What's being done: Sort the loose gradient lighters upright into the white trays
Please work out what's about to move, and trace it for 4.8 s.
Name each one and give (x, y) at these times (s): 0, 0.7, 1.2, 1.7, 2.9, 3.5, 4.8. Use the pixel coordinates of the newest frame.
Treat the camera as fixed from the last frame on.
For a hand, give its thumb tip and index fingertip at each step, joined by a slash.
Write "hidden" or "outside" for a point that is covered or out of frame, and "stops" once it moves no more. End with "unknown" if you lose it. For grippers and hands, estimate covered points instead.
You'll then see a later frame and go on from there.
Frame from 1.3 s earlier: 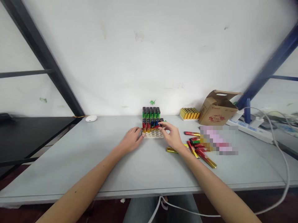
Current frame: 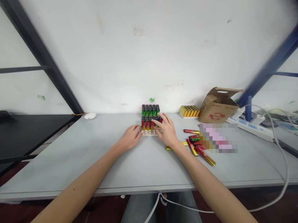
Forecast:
red-gold gradient lighter: (191, 131) (191, 131) (173, 130) (170, 131) (168, 130) (166, 130) (159, 125)
right hand: (157, 127)/(152, 121) (167, 125)/(172, 122) (174, 130)/(169, 128) (169, 131)/(167, 131) (166, 120)/(167, 128) (165, 120)/(165, 127) (160, 125)/(160, 122)

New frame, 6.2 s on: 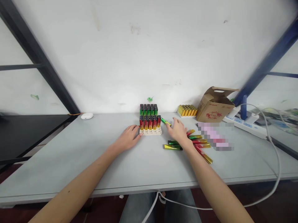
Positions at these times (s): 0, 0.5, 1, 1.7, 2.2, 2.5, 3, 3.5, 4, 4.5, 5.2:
red-gold gradient lighter: (189, 133) (181, 130) (175, 131) (168, 129) (171, 122) (166, 124) (167, 124) (170, 126) (169, 123) (161, 123) (159, 124)
right hand: (168, 123)/(173, 118) (169, 128)/(172, 125) (178, 132)/(173, 131) (166, 129)/(165, 127) (172, 114)/(170, 118) (167, 117)/(163, 120) (169, 114)/(165, 122) (168, 118)/(170, 126) (169, 116)/(167, 119) (162, 122)/(160, 119) (162, 125)/(159, 118)

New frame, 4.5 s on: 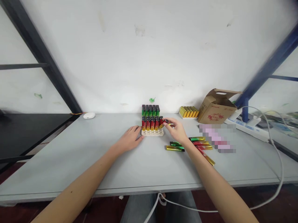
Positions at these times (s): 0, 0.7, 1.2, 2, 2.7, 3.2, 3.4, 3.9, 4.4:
red-gold gradient lighter: hidden hidden hidden hidden (184, 129) (181, 124) (176, 118) (169, 123) (167, 126)
right hand: (164, 123)/(162, 120) (164, 125)/(161, 119) (165, 126)/(166, 118) (164, 137)/(169, 131) (169, 122)/(170, 117) (179, 125)/(180, 124) (172, 118)/(175, 116) (171, 111)/(167, 120) (167, 116)/(168, 123)

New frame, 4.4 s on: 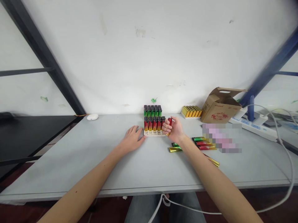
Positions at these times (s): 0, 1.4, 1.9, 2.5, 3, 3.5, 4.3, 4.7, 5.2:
red-gold gradient lighter: (170, 126) (150, 129) (147, 128) stops
red-gold gradient lighter: hidden (203, 144) (203, 144) (203, 144) (203, 144) (193, 140) (175, 113) (168, 118) (164, 124)
left hand: (144, 136)/(143, 130) (141, 131)/(140, 124) (142, 128)/(145, 126) (143, 129)/(145, 122) (142, 131)/(140, 122) (142, 130)/(141, 125) (143, 132)/(141, 128) (142, 132)/(141, 128) (142, 132)/(140, 126)
right hand: (169, 116)/(170, 123) (150, 130)/(150, 127) (149, 130)/(146, 128) (152, 130)/(151, 117) (207, 145)/(200, 142) (193, 143)/(188, 140) (177, 107)/(174, 109) (168, 114)/(168, 116) (160, 119)/(158, 122)

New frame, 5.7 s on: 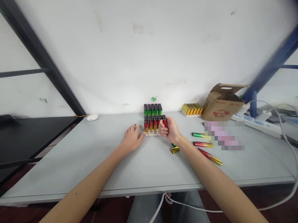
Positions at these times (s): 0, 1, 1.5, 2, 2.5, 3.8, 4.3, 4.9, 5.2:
red-gold gradient lighter: (165, 126) (154, 126) (153, 125) (150, 126) stops
red-gold gradient lighter: (203, 144) (203, 144) (203, 144) (203, 144) (203, 144) (182, 129) (182, 128) (173, 111) (168, 122)
red-gold gradient lighter: (210, 157) (210, 157) (210, 157) (210, 157) (210, 157) (183, 134) stops
green-gold gradient lighter: (200, 135) (200, 135) (200, 135) (200, 135) (200, 135) (179, 124) stops
right hand: (163, 117)/(165, 126) (153, 126)/(149, 124) (153, 128)/(150, 122) (154, 127)/(149, 121) (181, 142)/(182, 129) (184, 121)/(180, 120) (179, 128)/(180, 129) (175, 107)/(175, 107) (171, 112)/(166, 120)

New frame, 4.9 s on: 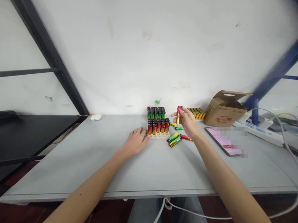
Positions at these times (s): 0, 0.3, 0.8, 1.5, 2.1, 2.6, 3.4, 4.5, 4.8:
red-gold gradient lighter: (178, 115) (173, 125) (170, 129) (162, 129) (159, 129) stops
red-gold gradient lighter: (187, 138) (187, 138) (187, 138) (187, 138) (187, 138) (185, 132) (182, 125) (177, 128) (178, 129)
right hand: (180, 111)/(179, 111) (176, 115)/(170, 123) (170, 121)/(169, 130) (162, 128)/(160, 126) (161, 129)/(161, 126) (179, 122)/(175, 121) (176, 120)/(177, 119) (177, 118)/(169, 125) (177, 119)/(177, 129)

